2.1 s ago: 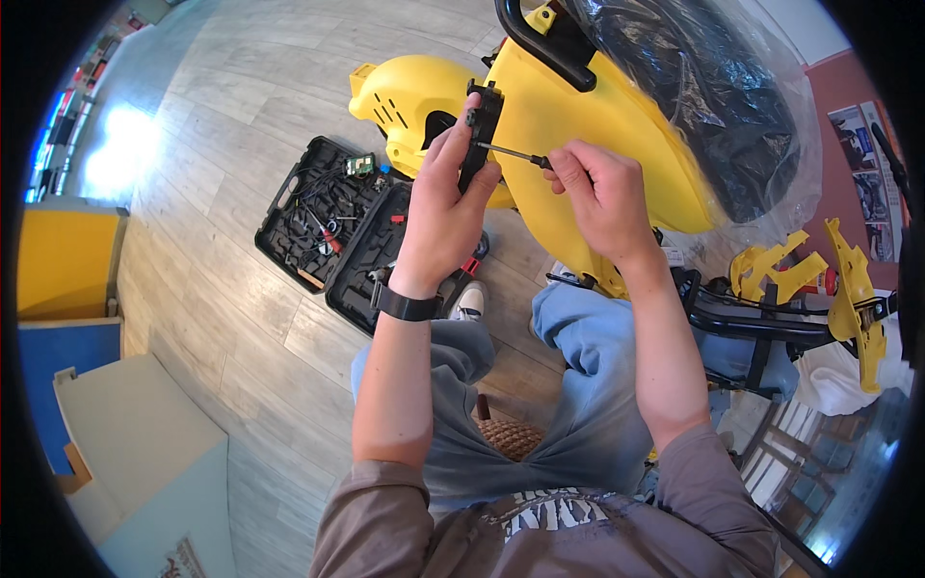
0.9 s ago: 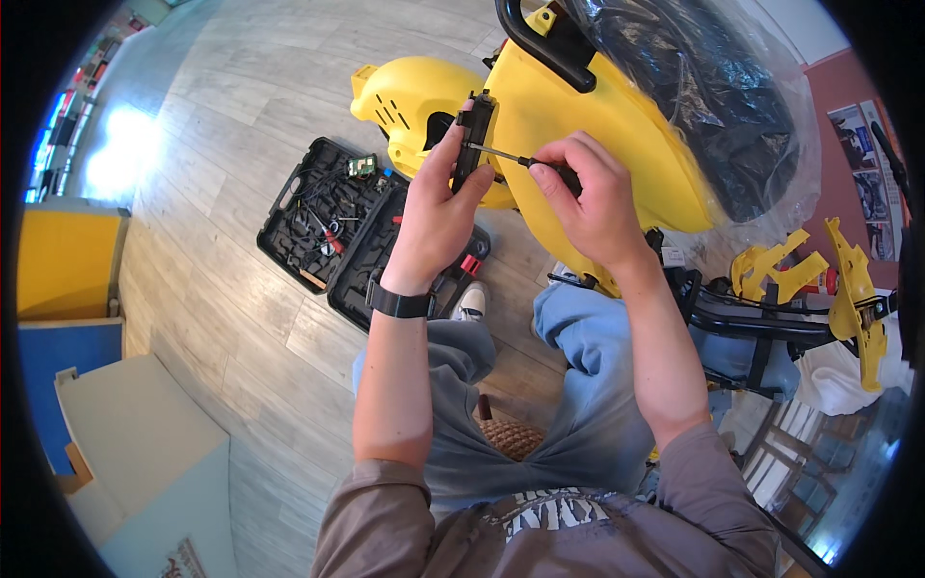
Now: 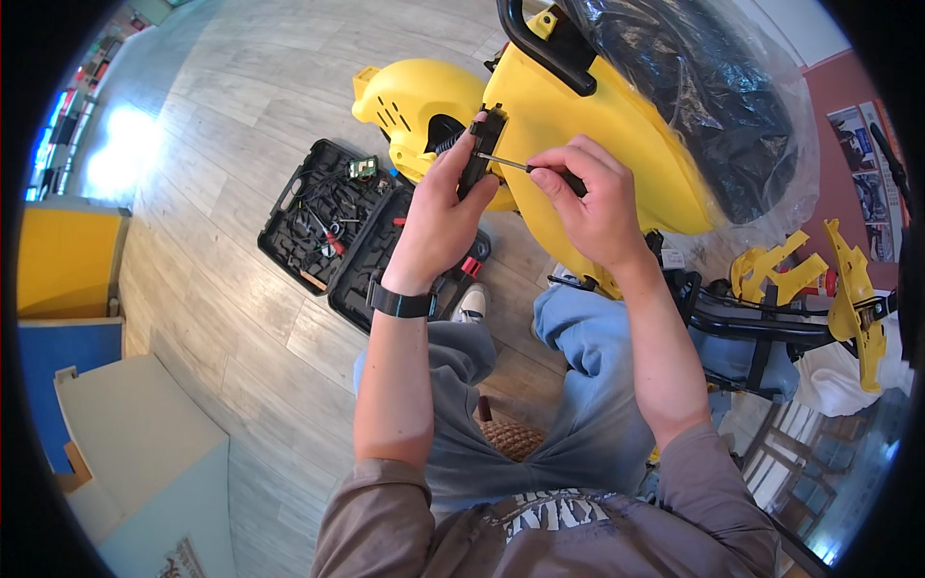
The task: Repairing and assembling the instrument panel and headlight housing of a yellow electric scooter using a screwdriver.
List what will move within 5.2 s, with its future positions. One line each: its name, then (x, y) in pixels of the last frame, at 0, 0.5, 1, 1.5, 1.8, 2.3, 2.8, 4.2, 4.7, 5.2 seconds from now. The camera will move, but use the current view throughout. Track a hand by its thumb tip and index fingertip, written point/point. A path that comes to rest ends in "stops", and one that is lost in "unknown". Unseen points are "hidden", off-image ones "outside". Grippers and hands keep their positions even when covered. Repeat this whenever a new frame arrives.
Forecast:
black oval instrument panel: (481, 149) (488, 152) (492, 155) (495, 158) (483, 154) (483, 168) (448, 157) (462, 173) (470, 182) (440, 163)
black-handled screwdriver: (533, 171) (539, 176) (538, 183) (536, 185) (530, 185) (543, 160) (558, 172) hidden hidden hidden
left hand: (491, 184)/(480, 127) (497, 190)/(484, 138) (501, 189)/(483, 141) (505, 190)/(489, 139) (493, 184)/(475, 144) (484, 160)/(477, 132) (430, 143)/(440, 126) (453, 169)/(459, 172) (464, 177)/(466, 181) (434, 170)/(430, 176)
right hand: (536, 174)/(540, 165) (544, 167)/(537, 180) (528, 182)/(531, 178) (530, 182)/(532, 189) (522, 183)/(524, 187) (528, 170)/(532, 166) (524, 178)/(549, 192) (450, 225)/(449, 223) (439, 223)/(439, 223) (425, 260)/(429, 258)

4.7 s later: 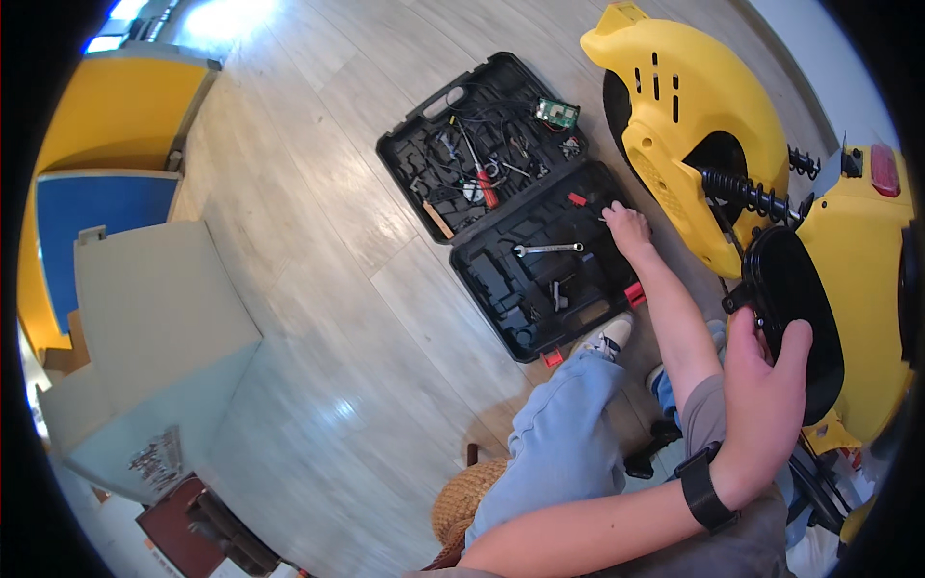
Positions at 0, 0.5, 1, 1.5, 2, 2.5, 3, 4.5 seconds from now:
black oval instrument panel: (795, 318) (773, 256) (786, 260) (829, 372) (823, 410) (818, 415) (811, 405) (809, 409)
black-handled screwdriver: hidden hidden (767, 395) (861, 435) (864, 421) (864, 404) (860, 402) (851, 392)
left hand: (797, 311)/(786, 306) (765, 262)/(751, 260) (787, 244)/(769, 222) (853, 351)/(845, 322) (850, 396)/(835, 377) (839, 407)/(842, 372) (830, 403)/(844, 360) (842, 372)/(861, 321)
right hand: (611, 217)/(610, 217) (589, 261)/(593, 259) (766, 358)/(766, 371) (865, 408)/(864, 406) (866, 395)/(867, 392) (859, 381)/(862, 373) (852, 381)/(855, 370) (870, 357)/(858, 353)

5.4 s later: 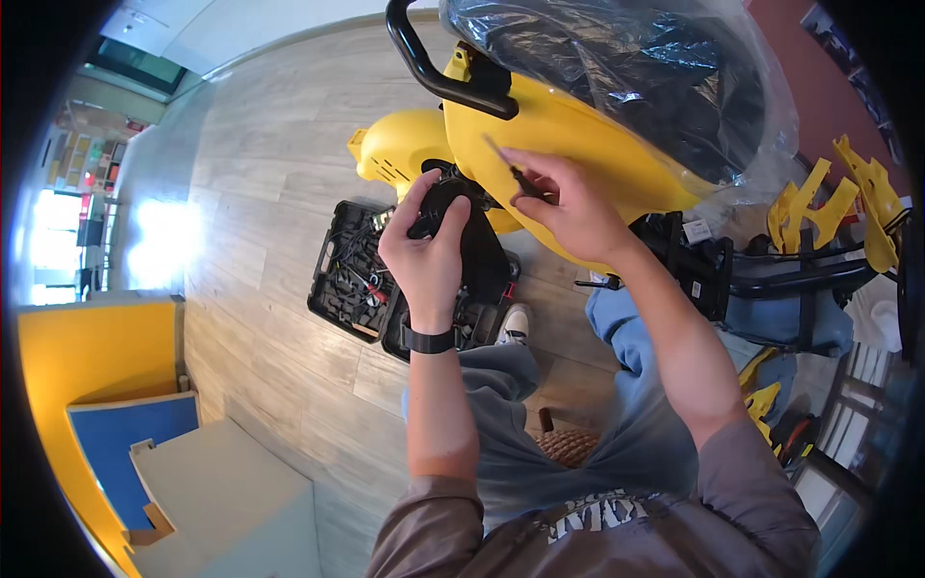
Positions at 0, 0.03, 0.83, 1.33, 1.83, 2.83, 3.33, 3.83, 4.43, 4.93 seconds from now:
black oval instrument panel: (468, 238) (470, 238) (478, 238) (476, 240) (465, 222) (441, 212) (435, 210) (442, 209) stops
black-handled screwdriver: (519, 176) (513, 181) (521, 172) (520, 174) (521, 173) (510, 180) (504, 188) stops
left hand: (462, 202)/(437, 173) (464, 202)/(440, 174) (477, 206)/(455, 178) (476, 207)/(457, 179) (480, 210)/(461, 178) (459, 207)/(435, 186) stops
right hand: (515, 204)/(513, 179) (513, 202)/(513, 176) (529, 176)/(531, 167) (528, 178)/(529, 172) (529, 171)/(533, 163) (527, 176)/(538, 184) (518, 192)/(532, 191) (508, 201)/(522, 193) stops

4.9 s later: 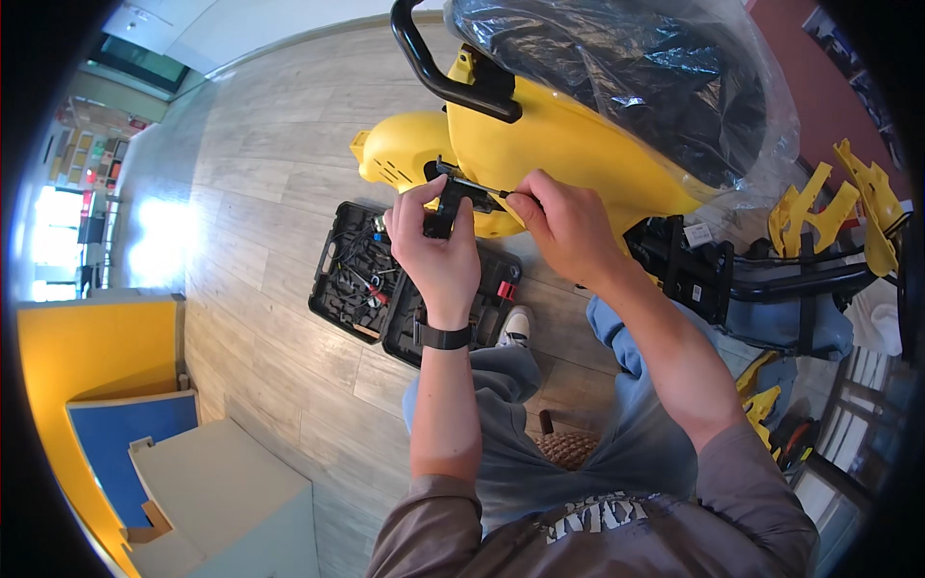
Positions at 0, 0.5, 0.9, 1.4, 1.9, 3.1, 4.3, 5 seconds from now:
black oval instrument panel: (447, 210) (445, 210) (454, 207) (451, 219) (454, 228) (464, 170) (441, 203) (392, 228)
black-handled screwdriver: (509, 195) (507, 196) (513, 200) (515, 201) (526, 184) (574, 162) (585, 193) (516, 230)
left hand: (462, 204)/(441, 183) (462, 204)/(441, 183) (469, 209)/(454, 185) (445, 199)/(417, 184) (407, 195)/(402, 183) (443, 219)/(438, 186) (373, 204)/(444, 158) (340, 209)/(393, 197)
right hand: (509, 203)/(527, 200) (506, 205)/(529, 194) (513, 203)/(532, 201) (508, 200)/(523, 215) (493, 236)/(525, 216) (514, 204)/(566, 194) (528, 197)/(537, 191) (492, 234)/(497, 227)

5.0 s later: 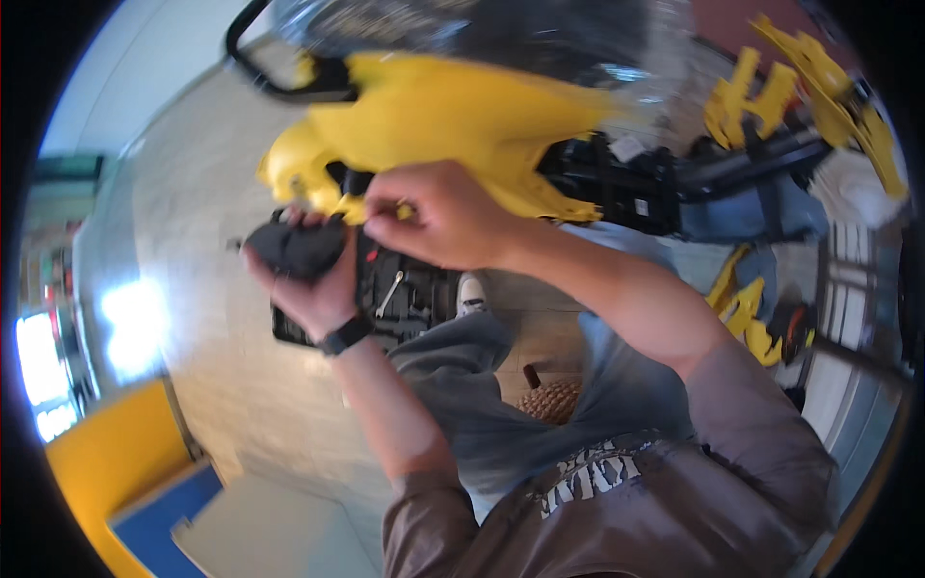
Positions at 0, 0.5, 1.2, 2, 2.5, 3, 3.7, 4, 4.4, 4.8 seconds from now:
black oval instrument panel: (296, 247) (285, 242) (438, 318) (445, 266) (541, 245) (550, 374) (579, 374) (626, 359) (694, 353) (704, 364)
black-handled screwdriver: (397, 211) (390, 191) (422, 232) hidden hidden hidden hidden hidden hidden hidden
left hand: (244, 249)/(288, 218) (248, 242)/(282, 206) (427, 333)/(441, 293) (399, 350)/(401, 348) (404, 334)/(405, 333) (407, 327)/(418, 317) (549, 408)/(536, 360) (614, 381)/(623, 356) (684, 383)/(685, 349) (683, 399)/(698, 358)
right hand: (373, 223)/(377, 215) (388, 209)/(402, 210) (405, 257)/(406, 272) (430, 228)/(412, 258) (533, 205)/(511, 229) (583, 332)/(562, 344) (633, 353)/(605, 346) (681, 351)/(668, 364) (710, 350)/(702, 346) (652, 382)/(654, 378)

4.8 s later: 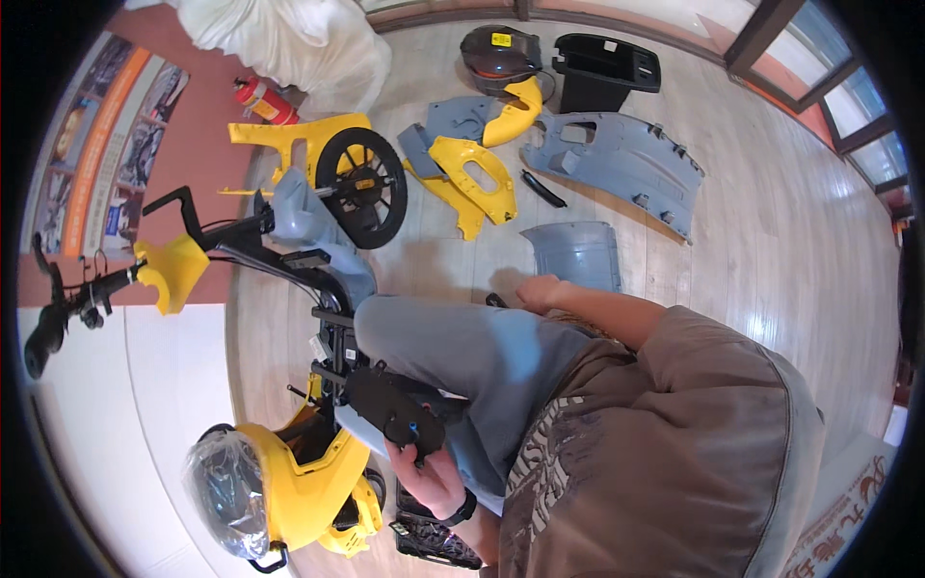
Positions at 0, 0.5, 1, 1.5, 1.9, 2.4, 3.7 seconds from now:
black oval instrument panel: (393, 410) (369, 311) (379, 304) (375, 322) stops
left hand: (407, 450)/(388, 417) (371, 341)/(357, 305) (381, 330)/(366, 295) (371, 347)/(362, 310) (367, 343)/(358, 309) stops
right hand: (525, 307)/(527, 298) (537, 313)/(540, 305) (501, 317)/(505, 310) (540, 313)/(542, 307) (512, 308)/(517, 304) (533, 302)/(537, 300) (500, 296)/(506, 298)

